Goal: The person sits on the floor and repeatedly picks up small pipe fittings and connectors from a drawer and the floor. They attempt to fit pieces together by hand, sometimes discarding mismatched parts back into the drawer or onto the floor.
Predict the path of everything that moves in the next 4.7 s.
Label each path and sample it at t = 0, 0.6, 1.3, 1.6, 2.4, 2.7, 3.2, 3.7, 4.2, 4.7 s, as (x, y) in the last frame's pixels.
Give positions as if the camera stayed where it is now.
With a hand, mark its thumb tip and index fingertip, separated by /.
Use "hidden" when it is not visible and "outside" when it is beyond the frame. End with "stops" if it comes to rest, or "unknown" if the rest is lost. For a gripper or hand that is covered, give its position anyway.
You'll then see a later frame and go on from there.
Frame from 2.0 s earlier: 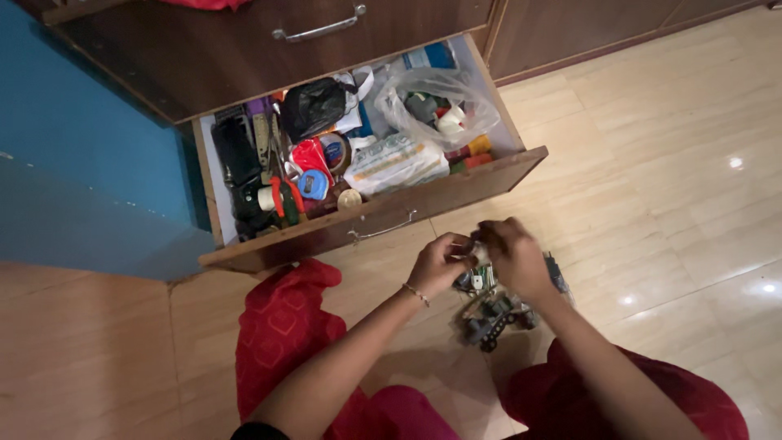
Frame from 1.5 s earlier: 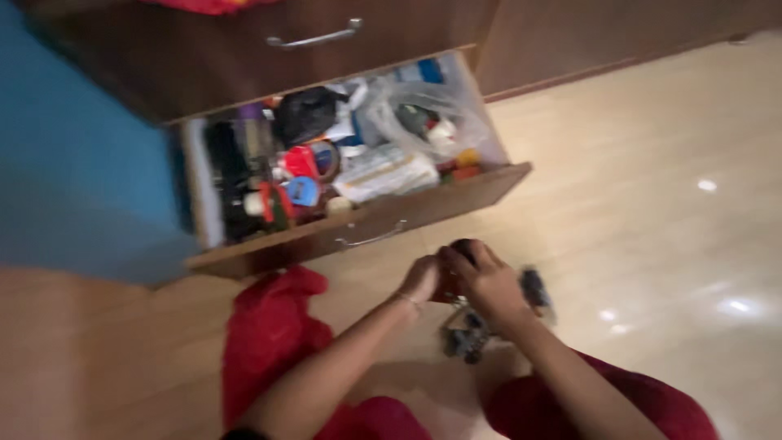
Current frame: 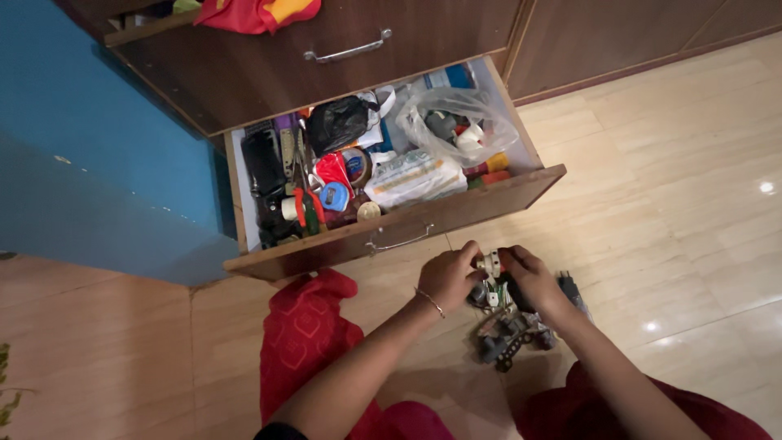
black cloth: (516, 290) (505, 272) (490, 141) (534, 234) (552, 371) (582, 331) (576, 302) (551, 284) (539, 323) (492, 287)
white and orange connector: (491, 263) (471, 258) (457, 122) (411, 118) stops
grey pipe fitting: hidden hidden hidden hidden hidden hidden hidden (537, 267) (496, 288) hidden
left hand: (487, 274)/(476, 257) (450, 262)/(452, 250) (431, 250)/(419, 229) (438, 252)/(423, 263) (404, 266)/(388, 211) (405, 271)/(387, 210) (408, 270)/(385, 215) (463, 272)/(445, 272) (513, 305)/(505, 288) (500, 297)/(492, 280)
right hand: (505, 255)/(498, 253) (486, 253)/(480, 254) (488, 123)/(485, 129) (540, 217)/(529, 213) (546, 357)/(535, 349) (576, 312)/(585, 314) (567, 300)/(583, 299) (552, 272)/(552, 284) (524, 314)/(516, 295) (501, 302)/(493, 277)

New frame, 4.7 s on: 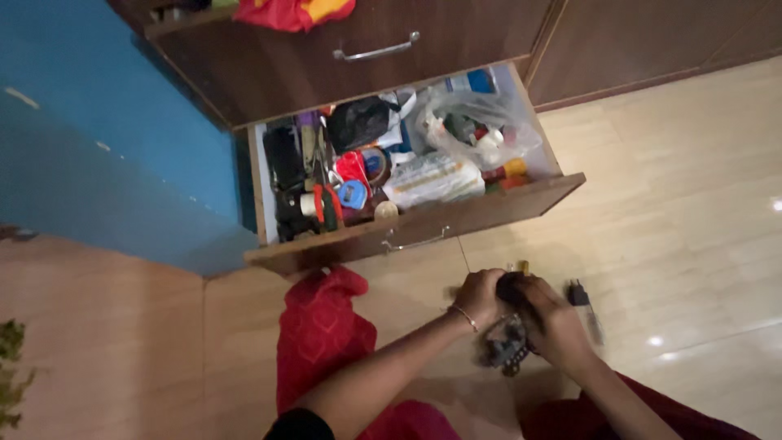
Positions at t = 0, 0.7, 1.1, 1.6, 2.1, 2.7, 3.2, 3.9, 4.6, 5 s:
black cloth: (513, 293) (525, 309) (525, 287) (521, 276) (546, 302) (542, 273) (537, 303) (515, 303) (522, 299) (517, 176)
grey pipe fitting: hidden hidden hidden (505, 268) (520, 271) (516, 262) (505, 272) (496, 293) (497, 273) (465, 126)
left hand: (517, 305)/(509, 287) (501, 305)/(516, 276) (508, 305)/(515, 277) (520, 279)/(517, 270) (529, 286)/(523, 274) (520, 263)/(512, 270) (512, 282)/(501, 264) (499, 311)/(504, 277) (493, 284)/(492, 252) (478, 283)/(466, 263)
right hand: (521, 309)/(514, 284) (518, 312)/(514, 256) (514, 293)/(519, 263) (528, 282)/(525, 260) (550, 264)/(532, 272) (540, 272)/(538, 255) (528, 293)/(524, 250) (507, 313)/(507, 289) (515, 271)/(503, 275) (509, 147)/(525, 143)

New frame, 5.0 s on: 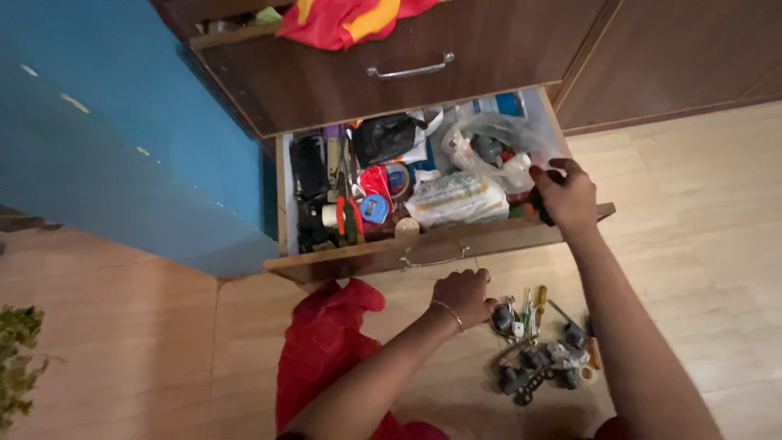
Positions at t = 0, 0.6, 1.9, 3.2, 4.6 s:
black cloth: (542, 199) (600, 379) (602, 357) (555, 371) (574, 369)
wooden-handled screwdriver: (594, 352) (594, 352) (594, 341) (531, 335) (535, 353)
left hand: (496, 304)/(485, 284) (472, 310)/(482, 298) (443, 309)/(439, 292) (541, 338)/(539, 337) (522, 366)/(529, 359)
right hand: (536, 170)/(552, 166) (593, 351)/(600, 358) (592, 349)/(604, 357) (534, 355)/(531, 353) (564, 367)/(555, 360)

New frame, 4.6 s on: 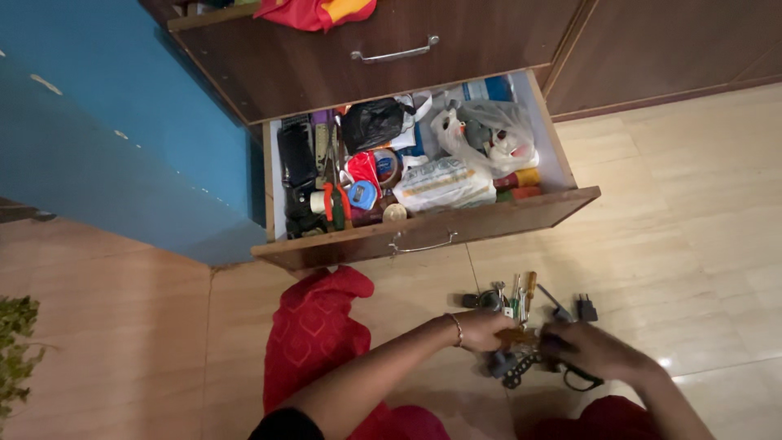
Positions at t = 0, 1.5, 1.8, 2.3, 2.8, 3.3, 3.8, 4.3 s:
black cloth: (556, 351) (516, 318) (537, 334) (526, 322) (536, 316) (515, 310) (515, 310) (509, 317)
wooden-handled screwdriver: (518, 336) (477, 273) (485, 275) (486, 274) (521, 307) (497, 283) (491, 277) (492, 275)
left hand: (506, 349)/(513, 342) (483, 267)/(468, 262) (503, 280)/(486, 271) (494, 291)/(488, 286) (513, 346)/(509, 339) (506, 289)/(502, 300) (487, 263)/(486, 275) (499, 280)/(496, 286)
right hand: (546, 349)/(537, 342) (515, 335)/(516, 303) (526, 307)/(519, 302) (513, 320)/(517, 312) (528, 308)/(525, 297) (517, 320)/(514, 302) (506, 314)/(514, 292) (510, 300)/(499, 309)

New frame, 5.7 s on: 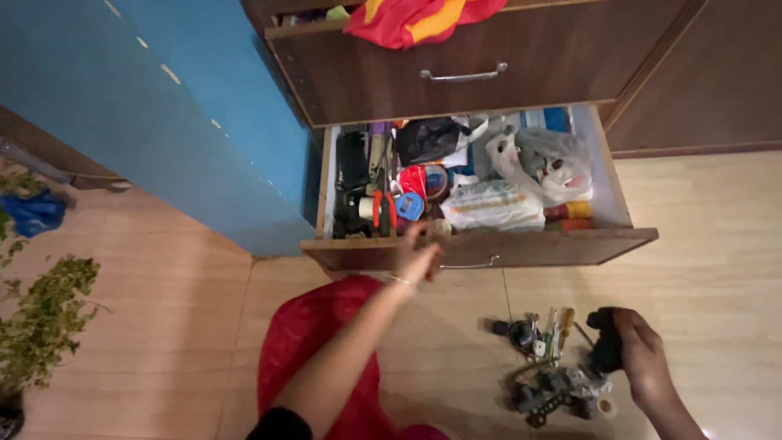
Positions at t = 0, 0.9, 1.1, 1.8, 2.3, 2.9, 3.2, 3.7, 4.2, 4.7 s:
black cloth: (605, 341) (596, 350) (593, 341) (638, 392) (532, 371) (516, 331) (526, 332) (557, 365) (535, 316) (542, 358)
wooden-handled screwdriver: (428, 251) (353, 185) (369, 185) (374, 181) stops
dark grey pipe elbow: (522, 335) (522, 335) (522, 335) (522, 335) (522, 335) (515, 321) (531, 323) (527, 342) (527, 311) (532, 312)
left hand: (434, 245)/(426, 218) (364, 188)/(349, 175) (369, 193)/(372, 186) (458, 282)/(472, 250) (456, 277)/(472, 255) (463, 295)/(471, 272) (488, 285)/(488, 263) (533, 346)/(538, 337) (534, 330)/(535, 306) (539, 329)/(550, 312)
right hand: (620, 310)/(597, 315) (599, 333)/(592, 325) (592, 335)/(587, 327) (626, 382)/(628, 375) (523, 362)/(530, 358) (512, 329)/(517, 317) (514, 333)/(529, 319) (558, 378)/(557, 334) (542, 338)/(543, 313) (546, 345)/(532, 332)

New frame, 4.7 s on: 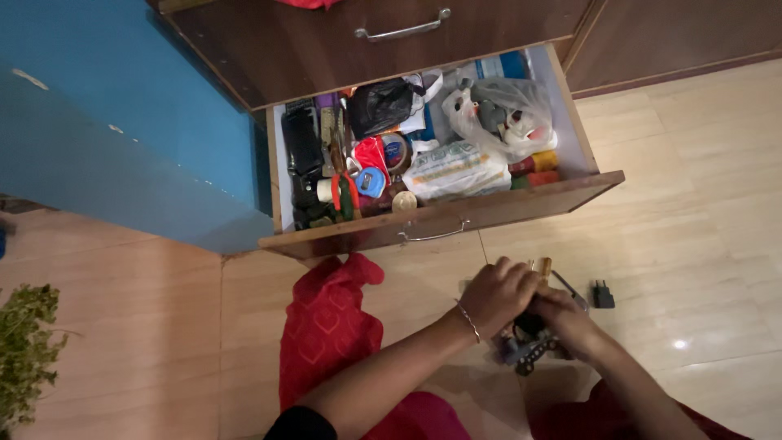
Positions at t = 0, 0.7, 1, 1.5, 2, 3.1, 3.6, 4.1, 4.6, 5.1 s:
black cloth: (530, 319) (532, 303) (544, 275) (523, 277) (535, 294) (555, 263) (541, 286) (552, 261) (565, 256) (531, 268)
dark grey pipe elbow: (515, 278) (522, 278) (492, 255) (505, 252) (515, 251) (530, 246) (528, 255) (508, 240) (526, 241) (510, 244)
left hand: (524, 294)/(534, 274) (511, 269)/(514, 261) (495, 237)/(480, 239) (523, 246)/(508, 248) (527, 250)/(520, 250) (532, 262)/(530, 231) (526, 275)/(521, 264) (504, 245)/(495, 236) (512, 239)/(518, 240) (515, 247)/(513, 230)
right hand: (534, 306)/(518, 294) (533, 292)/(528, 294) (543, 288)/(541, 280) (525, 296)/(512, 279) (531, 268)/(523, 262) (548, 262)/(540, 260) (548, 264)/(531, 267) (555, 255)/(546, 253) (555, 259)/(559, 248) (542, 284)/(532, 256)

